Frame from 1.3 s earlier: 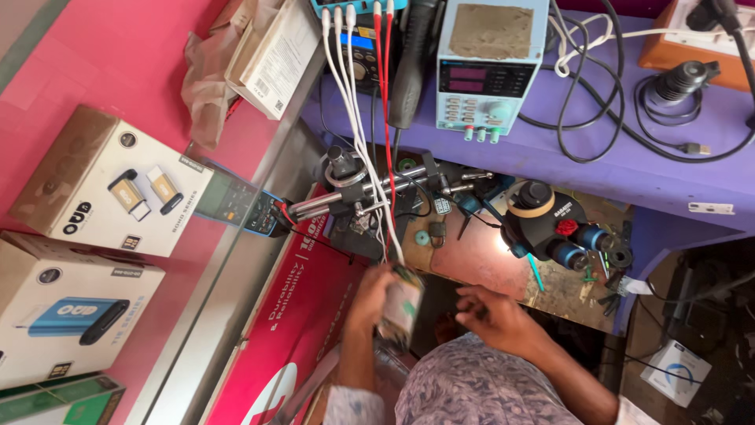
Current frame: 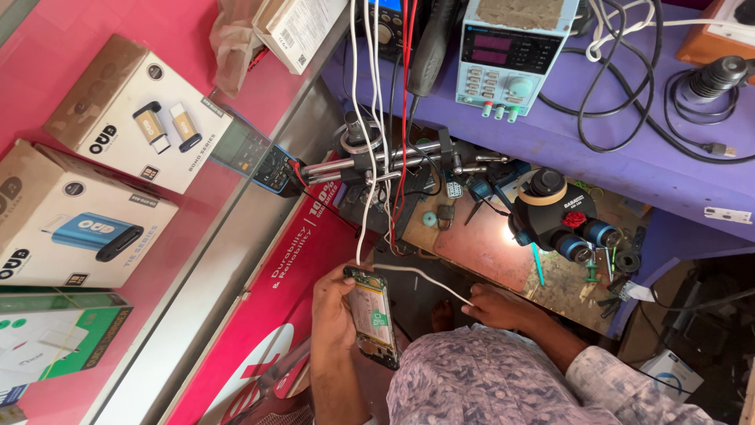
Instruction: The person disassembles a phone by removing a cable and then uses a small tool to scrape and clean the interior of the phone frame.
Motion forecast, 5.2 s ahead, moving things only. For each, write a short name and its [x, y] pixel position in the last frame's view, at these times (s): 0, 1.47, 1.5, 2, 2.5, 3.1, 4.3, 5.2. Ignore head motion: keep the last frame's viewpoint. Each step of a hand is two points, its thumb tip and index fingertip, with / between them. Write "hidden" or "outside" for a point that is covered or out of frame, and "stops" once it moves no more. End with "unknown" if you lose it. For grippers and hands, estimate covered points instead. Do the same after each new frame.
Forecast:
opened smartphone with exposed battery: [373, 316] [365, 271] [364, 272] [402, 310] [289, 324] [335, 312] [472, 288] [449, 297]
white charging cable: hidden [408, 105] [408, 105] [394, 165] [263, 237] [347, 255] [378, 218] [384, 223]
white charging cable: [367, 213] [353, 179] [353, 179] [350, 174] [350, 174] [350, 174] hidden hidden
left hand: [349, 282]/[364, 271] [343, 246]/[353, 224] [343, 246]/[353, 224] [395, 278]/[416, 270] [237, 294]/[261, 289] [312, 283]/[300, 251] [462, 257]/[474, 259] [448, 256]/[459, 270]
right hand: [466, 311]/[482, 314] [407, 134]/[415, 135] [411, 135]/[419, 135] [405, 203]/[397, 214] [467, 307]/[473, 304] [476, 311]/[476, 323] [495, 222]/[496, 217] [483, 237]/[479, 235]

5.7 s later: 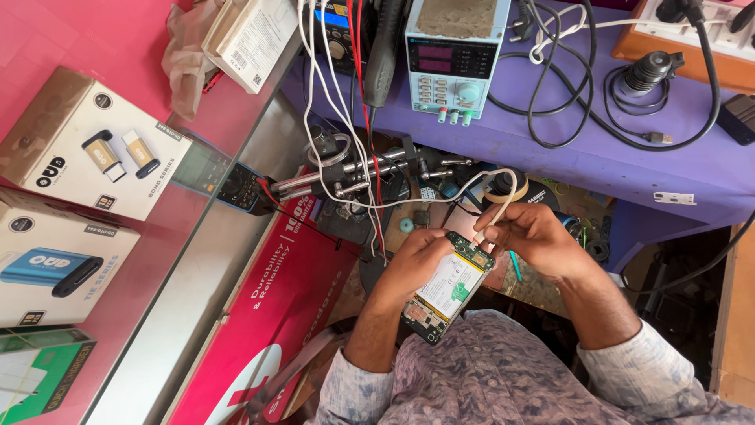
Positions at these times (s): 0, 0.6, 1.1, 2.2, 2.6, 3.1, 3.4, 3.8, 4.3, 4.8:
left hand: [450, 243]/[458, 258] [453, 246]/[460, 263] [456, 247]/[456, 263] [458, 246]/[468, 261] [462, 243]/[476, 255] [467, 247]/[480, 252] [467, 245]/[480, 250] [465, 247]/[479, 249] [460, 242]/[471, 243] [452, 245]/[467, 247]
right hand: [488, 233]/[479, 226] [487, 238]/[477, 231] [492, 240]/[482, 233] [492, 241]/[481, 237] [495, 236]/[485, 233] [502, 233]/[490, 231] [499, 234]/[488, 230] [495, 237]/[486, 234] [484, 247]/[478, 242] [477, 253]/[476, 234]

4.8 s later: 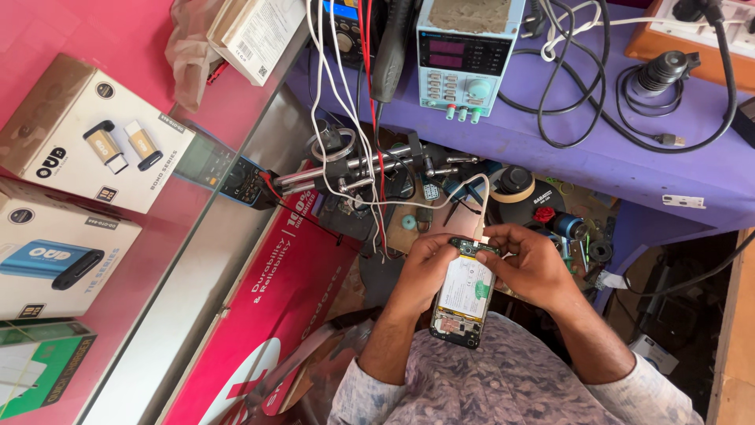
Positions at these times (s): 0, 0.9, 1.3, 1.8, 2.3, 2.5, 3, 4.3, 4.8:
opened smartphone with exposed battery: [465, 292] [457, 297] [452, 306] [443, 315] [440, 312] [439, 304] [454, 215] [463, 216] [463, 218]
white charging cable: [392, 203] [388, 203] [386, 208] [378, 218] [379, 216] [381, 218] [421, 264] [382, 270] [381, 266]
left hand: [456, 249]/[471, 251] [453, 248]/[473, 236] [455, 255]/[475, 246] [450, 270]/[469, 250] [448, 269]/[465, 259] [446, 248]/[468, 245] [351, 211]/[445, 194] [418, 202]/[487, 195] [417, 202]/[490, 201]
right hand: [482, 256]/[480, 237] [501, 269]/[482, 238] [502, 278]/[469, 256] [485, 280]/[458, 265] [485, 282]/[462, 266] [487, 281]/[463, 261] [481, 248]/[480, 235] [469, 272]/[462, 281] [480, 293]/[471, 287]

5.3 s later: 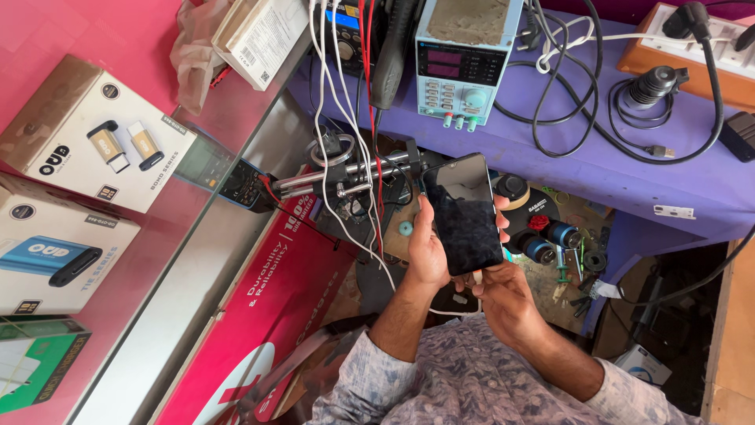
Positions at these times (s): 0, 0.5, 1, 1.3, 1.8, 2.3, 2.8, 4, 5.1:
opened smartphone with exposed battery: [464, 214] [465, 215] [464, 215] [464, 216] [466, 214] [462, 220] [438, 248] [429, 253] [437, 242]
white charging cable: [380, 260] [381, 255] [380, 254] [380, 253] [381, 252] [377, 239] [360, 223] [380, 192] [378, 183]
left hand: [418, 196]/[494, 199] [419, 196]/[492, 196] [417, 197]/[494, 199] [418, 197]/[494, 198] [419, 197]/[492, 193] [399, 202]/[477, 183] [369, 269]/[411, 199] [360, 275]/[406, 230] [399, 237]/[415, 212]
right hand: [481, 294]/[467, 285] [480, 294]/[471, 283] [471, 283]/[473, 282] [469, 281]/[468, 280] [474, 277]/[464, 282] [474, 270]/[473, 248] [492, 271]/[491, 244] [477, 278]/[492, 254] [469, 275]/[487, 259]

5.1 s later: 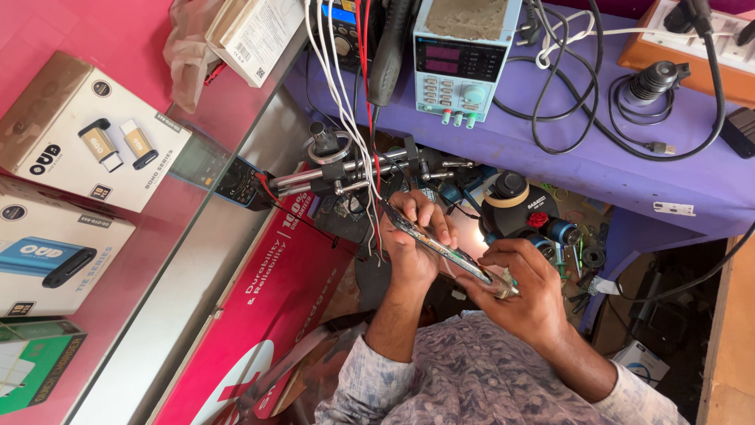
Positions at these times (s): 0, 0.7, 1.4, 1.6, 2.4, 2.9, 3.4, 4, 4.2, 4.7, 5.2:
opened smartphone with exposed battery: [436, 246] [453, 232] [456, 230] [456, 230] [456, 225] [470, 207] [483, 199] [432, 225] [423, 231] [416, 234] [424, 229]
white charging cable: [375, 191] [382, 194] [382, 193] [383, 193] [385, 197] [389, 205] [388, 226] [380, 183] [379, 188] [381, 189] [374, 178]
left hand: [399, 242]/[413, 217] [451, 223]/[439, 200] [459, 219]/[446, 193] [462, 219]/[447, 193] [459, 191]/[450, 183] [403, 193]/[435, 187] [416, 201]/[457, 167] [479, 236]/[416, 172] [455, 242]/[417, 180] [446, 251]/[419, 183] [457, 248]/[435, 181]
right hand: [471, 276]/[487, 259] [490, 241]/[484, 240] [486, 241]/[484, 243] [486, 241]/[484, 243] [481, 271]/[478, 240] [490, 250]/[492, 257] [504, 246]/[488, 239] [484, 242]/[483, 219] [469, 270]/[479, 227] [491, 262]/[494, 244] [493, 262]/[499, 249]

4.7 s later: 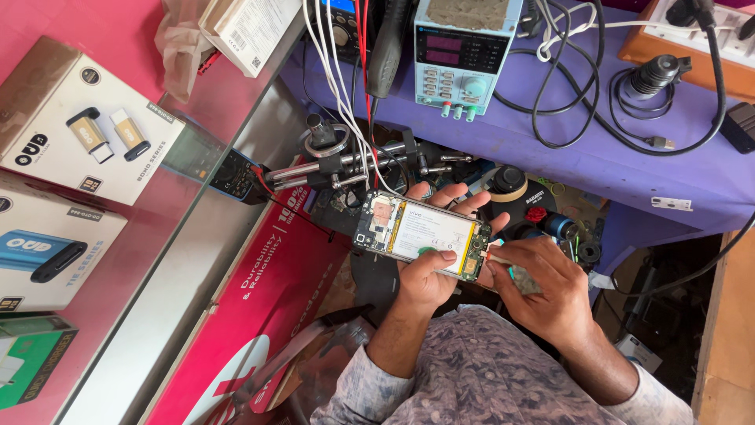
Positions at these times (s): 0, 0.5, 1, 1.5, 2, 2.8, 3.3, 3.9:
opened smartphone with exposed battery: [421, 235] [430, 231] [445, 209] [448, 211] [446, 222] [461, 232] [436, 235] [407, 243]
white charging cable: [386, 187] [379, 175] [376, 168] [377, 165] [374, 170] [387, 205] [383, 193] [454, 285]
left hand: [450, 254]/[427, 183] [463, 252]/[443, 183] [484, 257]/[466, 190] [488, 253]/[473, 192] [487, 272]/[466, 203] [489, 284]/[482, 222] [448, 285]/[430, 221] [394, 295]/[420, 228]
right hand: [495, 265]/[499, 248] [496, 265]/[503, 253] [500, 260]/[511, 248] [502, 265]/[517, 251] [506, 278]/[525, 263] [516, 256]/[508, 247] [503, 264]/[488, 258] [496, 288]/[482, 268]

